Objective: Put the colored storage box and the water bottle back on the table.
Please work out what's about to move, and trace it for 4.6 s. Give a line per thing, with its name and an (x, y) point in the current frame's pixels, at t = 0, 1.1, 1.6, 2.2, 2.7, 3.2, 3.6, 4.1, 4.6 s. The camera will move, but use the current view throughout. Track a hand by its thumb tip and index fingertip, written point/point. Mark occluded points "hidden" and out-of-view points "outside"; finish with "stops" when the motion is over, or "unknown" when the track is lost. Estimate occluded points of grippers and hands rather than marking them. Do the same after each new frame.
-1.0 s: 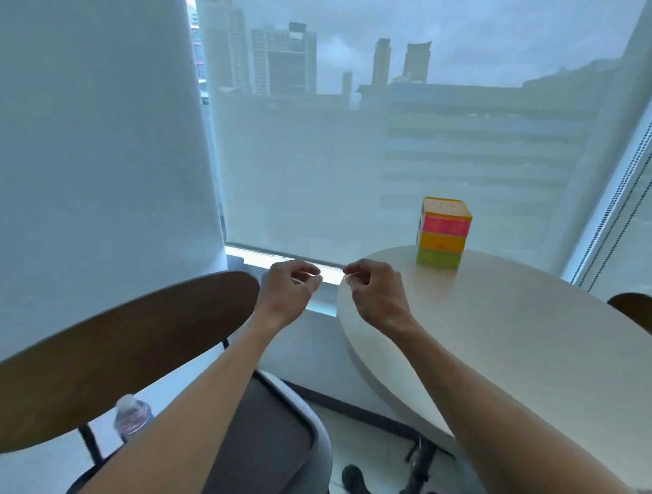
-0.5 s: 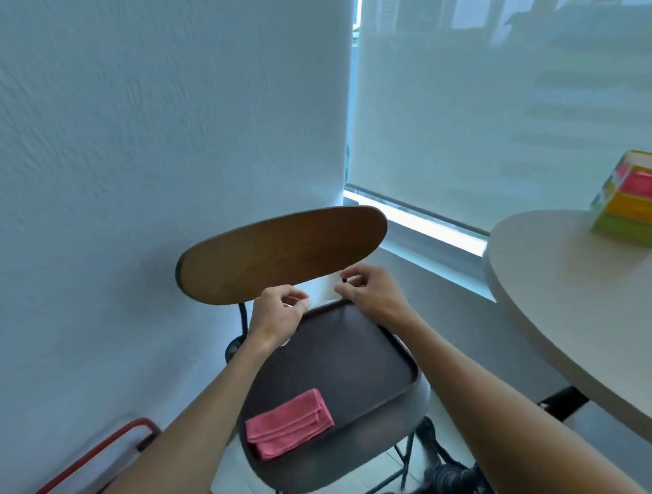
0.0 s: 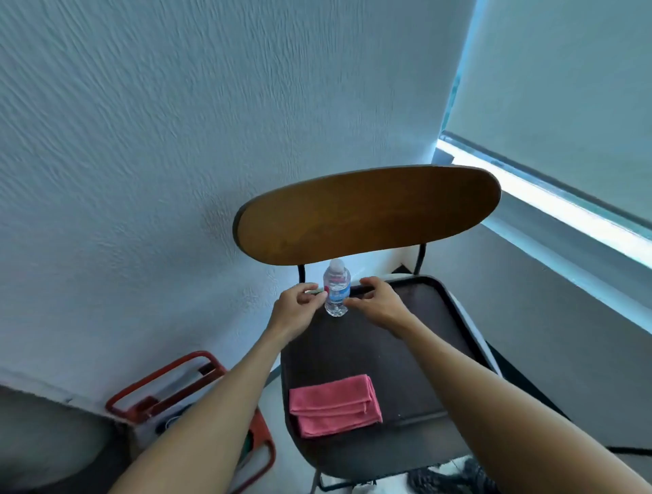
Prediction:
clear water bottle with pink and blue label: (337, 289) (340, 287) (369, 284) outside outside outside outside outside outside
left hand: (326, 292)/(318, 285) (349, 274)/(334, 266) (376, 256)/(370, 247) outside unknown
right hand: (341, 300)/(361, 281) (334, 295)/(340, 278) (357, 281)/(369, 259) outside outside outside outside outside outside

